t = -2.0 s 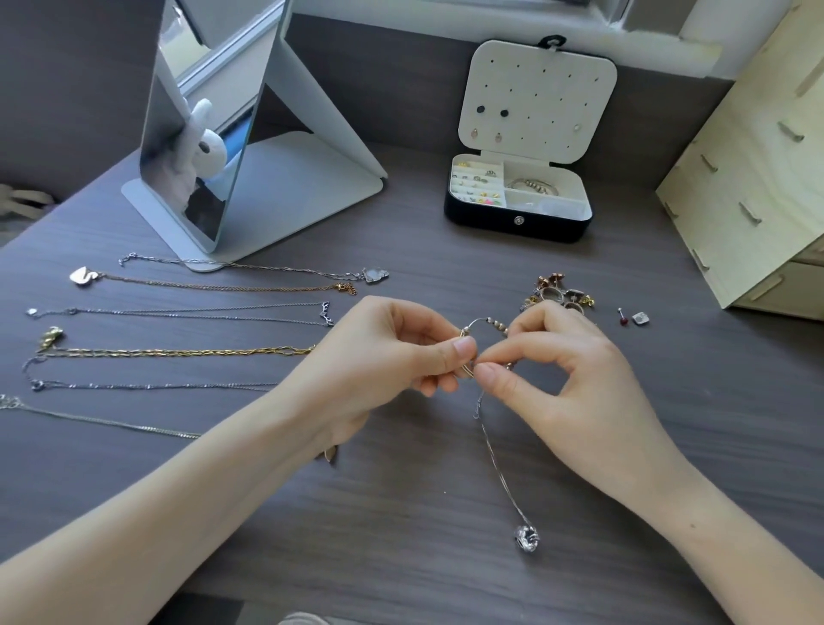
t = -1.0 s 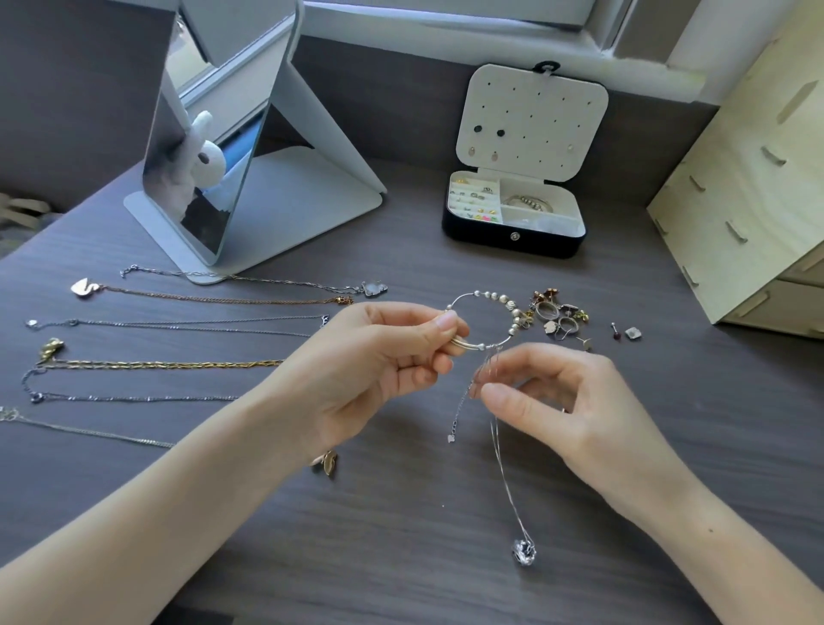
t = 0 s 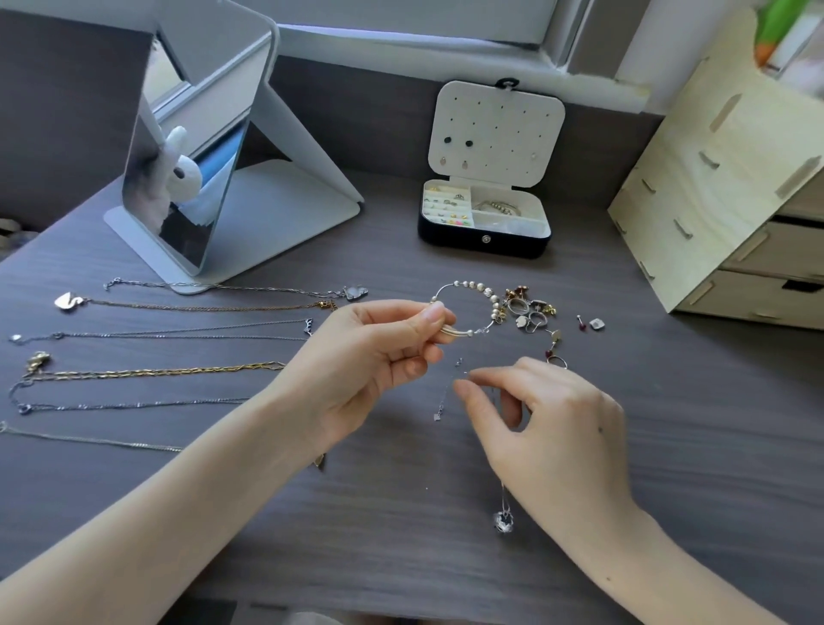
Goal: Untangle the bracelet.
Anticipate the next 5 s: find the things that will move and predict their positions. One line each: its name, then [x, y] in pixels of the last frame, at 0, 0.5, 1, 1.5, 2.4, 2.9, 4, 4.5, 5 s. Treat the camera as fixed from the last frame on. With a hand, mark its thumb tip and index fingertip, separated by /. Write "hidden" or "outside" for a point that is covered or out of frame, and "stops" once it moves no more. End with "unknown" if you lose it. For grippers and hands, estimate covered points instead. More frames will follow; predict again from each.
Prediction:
beaded silver bracelet: [465, 308] [463, 313] [469, 322] [473, 344] [467, 318] [463, 319] [448, 334] [350, 277] [436, 268]
silver necklace with chunky round pendant: [502, 496] [495, 449] [486, 407] [483, 405] [474, 408] [468, 407] hidden [557, 316] [617, 371]
left hand: [449, 315]/[465, 329] [446, 323]/[464, 333] [457, 328]/[466, 339] [463, 345]/[468, 359] [450, 327]/[463, 339] [448, 324]/[456, 338] [435, 334]/[437, 346] [331, 271]/[336, 283] [426, 251]/[422, 262]
right hand: [463, 377]/[466, 385] [464, 387]/[472, 412] [523, 343]/[530, 372] [489, 308]/[472, 309] [468, 365]/[474, 362] [482, 346]/[478, 359] [636, 144]/[613, 192] [559, 227]/[541, 269] [562, 229]/[554, 277]

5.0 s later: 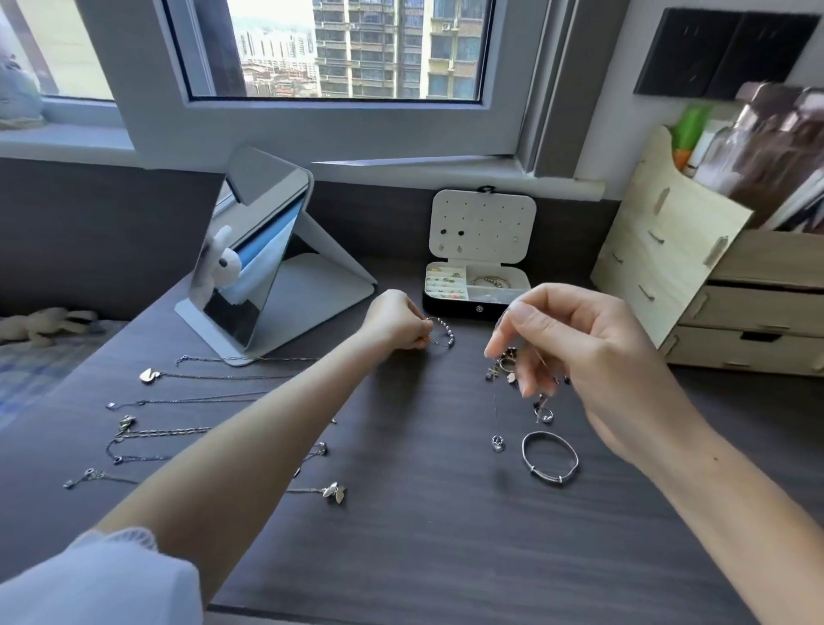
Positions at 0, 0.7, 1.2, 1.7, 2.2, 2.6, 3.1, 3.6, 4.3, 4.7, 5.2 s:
silver necklace with chunky round pendant: [497, 393] [336, 375] [272, 404] stops
plain silver bangle: [550, 457] [550, 457] [550, 457] [568, 444] [584, 431] [589, 426] [596, 419] [603, 412] stops
thin silver chain necklace: hidden hidden hidden hidden hidden hidden hidden hidden [519, 342] [503, 420] [488, 438]
silver band ring: hidden hidden hidden hidden hidden hidden hidden hidden [524, 321] [521, 403] [501, 421]
left hand: [428, 321]/[425, 331] [288, 384]/[264, 405] [189, 414]/[188, 416] [246, 384]/[244, 382] [463, 373]/[473, 375] [461, 368]/[472, 369] [462, 369]/[471, 374] [457, 359]/[470, 361] [518, 388]/[527, 361] [511, 431]/[509, 456] [478, 427]/[468, 449]
right hand: [506, 307]/[504, 340] [401, 364]/[407, 387] [355, 389]/[350, 387] [447, 428]/[456, 428] [586, 467]/[584, 458] [500, 348]/[501, 348] [500, 349]/[502, 351] [518, 336]/[524, 354] [518, 321]/[524, 341] [515, 402]/[517, 416] [502, 431]/[505, 435]

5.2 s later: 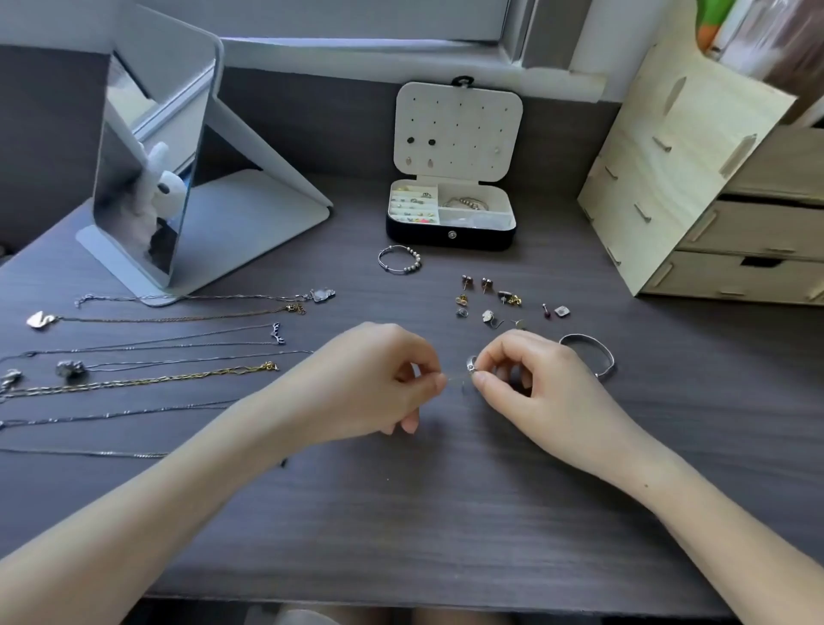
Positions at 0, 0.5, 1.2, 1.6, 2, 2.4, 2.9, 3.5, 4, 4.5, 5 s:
thin silver chain necklace: [457, 384] [447, 424] [457, 416] [458, 418] [458, 420] [459, 418] [455, 419] [456, 402] stops
silver band ring: hidden [428, 442] [445, 438] stops
left hand: [445, 373]/[433, 398] [441, 370]/[463, 371] [466, 384]/[461, 384] [459, 366]/[455, 372] [477, 372]/[463, 371] [470, 366]/[477, 361] [480, 346]/[488, 349] [442, 350]/[476, 339] [463, 371]/[466, 357] [459, 357]/[467, 354] [475, 348]/[478, 335]
right hand: [473, 375]/[476, 381] [474, 372]/[472, 369] [474, 374]/[475, 364] [469, 381]/[467, 368] [465, 365]/[460, 358] [475, 355]/[465, 351] [474, 351]/[467, 347] [479, 340]/[477, 338] [483, 339]/[479, 334] [474, 347]/[472, 342] [470, 347]/[468, 343]

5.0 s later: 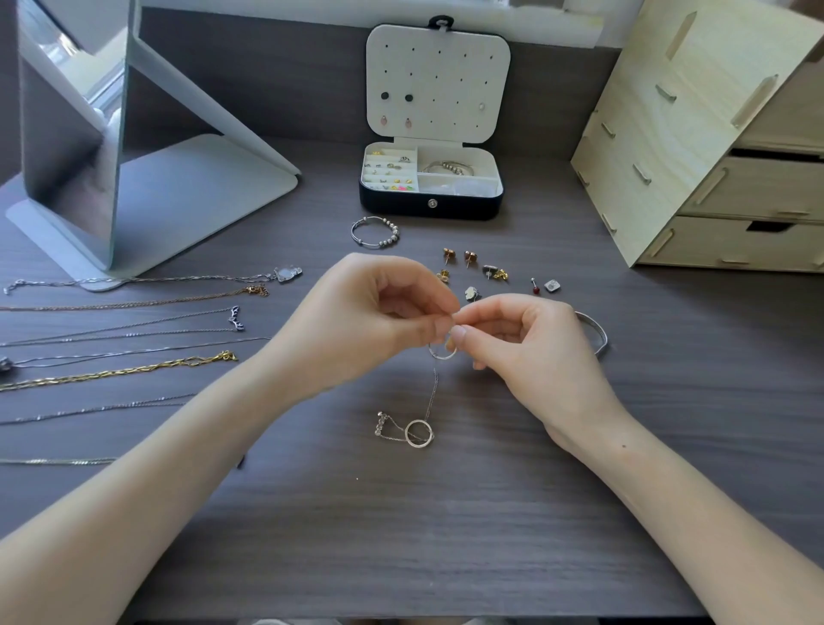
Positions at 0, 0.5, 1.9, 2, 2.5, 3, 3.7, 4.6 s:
left hand: [454, 330]/[456, 317] [439, 323]/[462, 321] [449, 338]/[450, 316] [431, 333]/[442, 322] [402, 304]/[413, 304] [439, 300]/[440, 283] [460, 326]/[464, 320] [406, 334]/[448, 323]

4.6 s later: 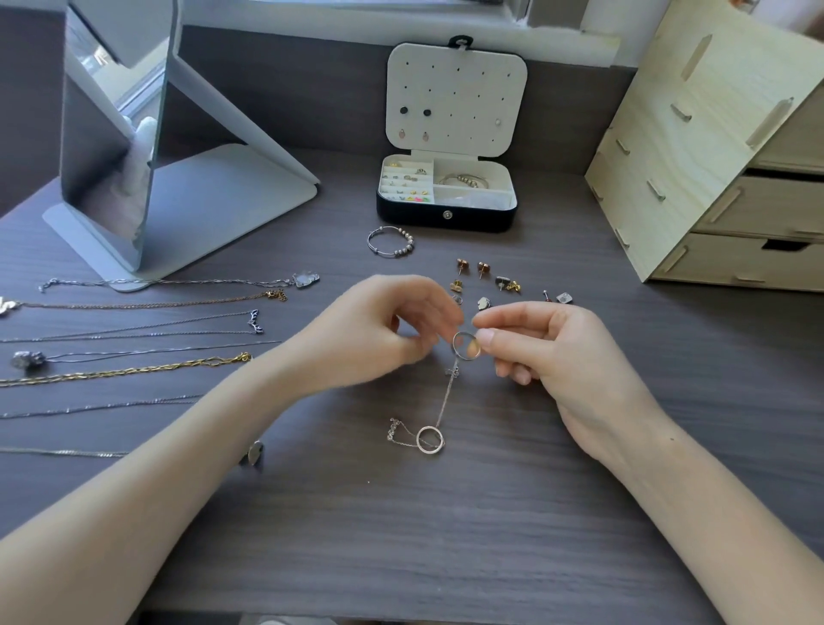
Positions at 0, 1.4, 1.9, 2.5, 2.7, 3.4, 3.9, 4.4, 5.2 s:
thin silver chain necklace: [447, 397] [442, 384] [436, 381] [442, 376] [448, 392] [464, 317] [463, 349] [469, 336] [487, 369]
silver band ring: [466, 345] [457, 357] [455, 360] [468, 319] [457, 315] [419, 301] [428, 320] [387, 278] [400, 283]
silver band ring: [429, 439] [429, 439] [429, 439] [429, 439] [459, 384] [491, 409] [493, 398] [489, 415] [486, 398]
left hand: [419, 342]/[461, 332] [479, 325]/[478, 325] [472, 313]/[495, 314] [493, 331]/[471, 315] [494, 318]/[467, 318] [434, 281]/[426, 310] [437, 312]/[459, 316] [395, 281]/[403, 271] [447, 393]/[499, 371]
right hand: [471, 337]/[472, 326] [464, 342]/[464, 334] [465, 346]/[461, 339] [476, 354]/[447, 302] [448, 324]/[439, 317] [491, 334]/[475, 347] [503, 328]/[489, 335] [511, 331]/[480, 341] [518, 316]/[492, 324]

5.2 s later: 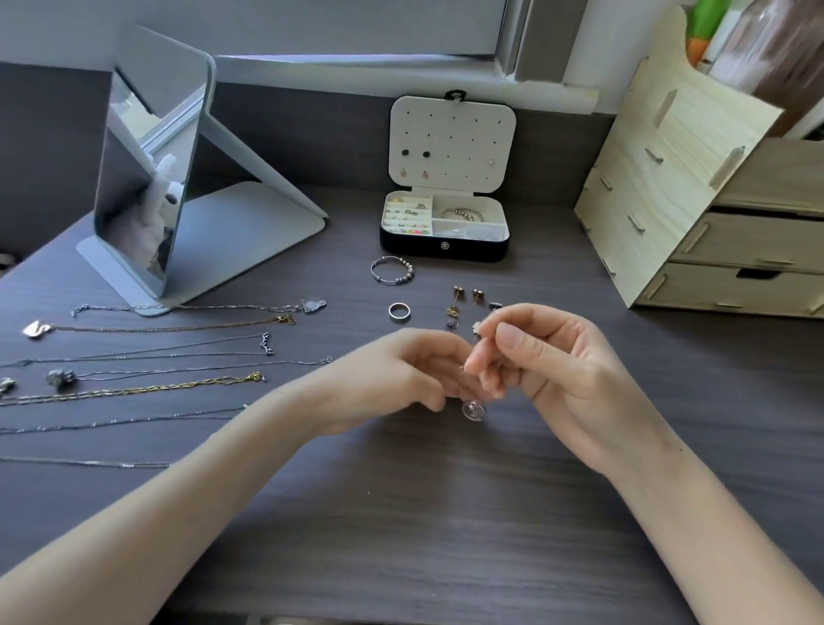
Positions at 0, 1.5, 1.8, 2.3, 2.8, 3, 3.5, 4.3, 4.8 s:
thin silver chain necklace: [474, 384] [463, 360] [462, 364] [457, 375] [456, 373] [473, 345] [564, 208] [463, 237] [447, 343]
silver band ring: [474, 410] [443, 366] [451, 374] [448, 371] [434, 361] [424, 351] [410, 332] [439, 335] [439, 335]
left hand: [442, 409]/[489, 388] [461, 394]/[449, 379] [467, 396]/[450, 381] [457, 386]/[445, 380] [439, 367]/[438, 360] [422, 353]/[422, 355] [407, 333]/[404, 333] [463, 196]/[486, 270] [364, 308]/[359, 318]
right hand: [501, 337]/[478, 343] [493, 333]/[500, 343] [466, 354]/[483, 371] [455, 373]/[459, 392] [489, 377]/[489, 396] [527, 340]/[537, 355] [761, 24]/[751, 34] [470, 223]/[475, 250] [526, 375]/[526, 381]

